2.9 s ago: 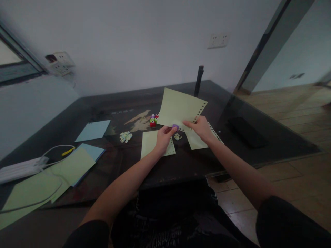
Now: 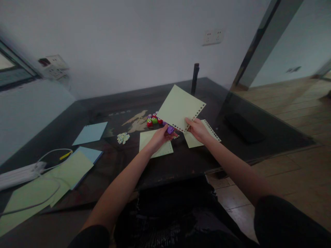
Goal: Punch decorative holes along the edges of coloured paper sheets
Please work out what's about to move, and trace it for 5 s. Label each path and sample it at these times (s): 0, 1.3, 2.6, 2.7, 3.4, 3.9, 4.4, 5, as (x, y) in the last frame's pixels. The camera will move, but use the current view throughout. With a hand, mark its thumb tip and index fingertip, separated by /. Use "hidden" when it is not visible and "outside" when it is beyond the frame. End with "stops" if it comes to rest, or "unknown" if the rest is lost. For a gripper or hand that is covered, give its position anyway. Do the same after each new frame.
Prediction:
pale green punched paper sheet: (180, 107) (194, 97) (204, 107) (203, 107) (196, 122) (199, 130) stops
purple craft punch: (170, 130) (170, 127) (183, 116) stops
right hand: (184, 118)/(183, 119) (194, 112)/(193, 113) (214, 112)/(214, 110) (213, 113)/(213, 111) (206, 121)/(207, 118) (208, 127)/(207, 123) (209, 129)/(209, 128) (209, 131)/(210, 129)

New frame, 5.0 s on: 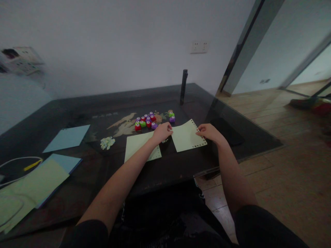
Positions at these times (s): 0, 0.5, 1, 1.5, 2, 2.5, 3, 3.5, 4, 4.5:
left hand: (172, 133)/(171, 130) (172, 133)/(172, 132) (172, 133)/(172, 132) (171, 133)/(172, 133) (171, 133)/(172, 133) (171, 132)/(172, 132) (181, 144)/(182, 132) (174, 132)/(175, 126) (134, 137)/(136, 135) (138, 144)/(137, 135)
right hand: (197, 134)/(198, 133) (197, 134)/(197, 133) (197, 135)/(198, 133) (197, 135)/(197, 133) (198, 135)/(198, 129) (198, 132)/(198, 131) (199, 127)/(198, 125) (198, 124)/(197, 123) (151, 135)/(149, 132) (151, 141)/(150, 131)

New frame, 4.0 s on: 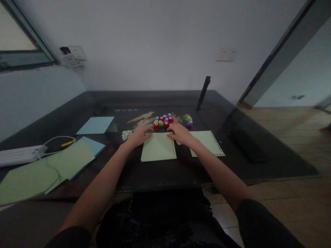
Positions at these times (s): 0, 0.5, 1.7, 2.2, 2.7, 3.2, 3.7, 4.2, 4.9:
pale green punched paper sheet: (159, 146) (159, 146) (158, 145) (159, 144) (155, 134) (159, 123) (158, 122) (145, 111) (144, 110)
left hand: (152, 135)/(154, 132) (155, 141)/(154, 133) (150, 134)/(150, 132) (149, 134)/(149, 133) unknown
right hand: (168, 135)/(167, 132) (167, 141)/(167, 131) (170, 133)/(171, 134) (171, 131)/(169, 131) (167, 133)/(169, 134) (170, 128)/(171, 129) (171, 126)/(171, 128) (174, 123)/(173, 126) (175, 123)/(175, 126)

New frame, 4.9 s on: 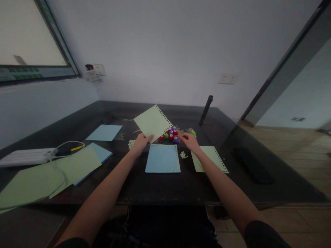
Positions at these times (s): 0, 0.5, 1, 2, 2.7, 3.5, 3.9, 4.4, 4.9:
pale green punched paper sheet: (153, 123) (152, 122) (153, 122) (170, 131) (172, 130) (173, 131) (175, 133) stops
lime green craft punch: (166, 136) (166, 136) (166, 135) (185, 147) stops
left hand: (154, 136)/(154, 136) (152, 135)/(152, 134) (153, 135)/(153, 134) (171, 147)/(170, 149) (171, 147)/(172, 148) (172, 148)/(172, 148) (173, 150)/(173, 149) stops
right hand: (180, 137)/(179, 139) (172, 133)/(171, 133) (166, 138)/(167, 134) (186, 149)/(184, 144) (185, 149)/(186, 145) (185, 149)/(187, 146) stops

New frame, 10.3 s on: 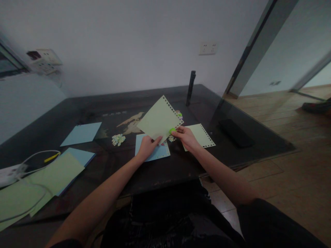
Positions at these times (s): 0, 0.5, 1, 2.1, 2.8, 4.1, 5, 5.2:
pale green punched paper sheet: (160, 119) (159, 118) (154, 115) (154, 116) (151, 117) (160, 122) (164, 126) (170, 121)
lime green craft punch: (172, 131) (171, 130) (174, 129) (174, 130) (186, 113) (186, 120) hidden hidden
left hand: (161, 137)/(161, 143) (160, 136)/(161, 142) (157, 134)/(158, 139) (157, 134)/(158, 138) (155, 132)/(156, 136) (158, 135)/(157, 136) (154, 131)/(154, 135) (159, 126)/(157, 130)
right hand: (171, 133)/(172, 130) (170, 134)/(171, 130) (175, 127)/(173, 129) (174, 129)/(174, 129) (183, 118)/(184, 111) (180, 113)/(179, 116) (175, 122)/(178, 122) (182, 119)/(183, 119)

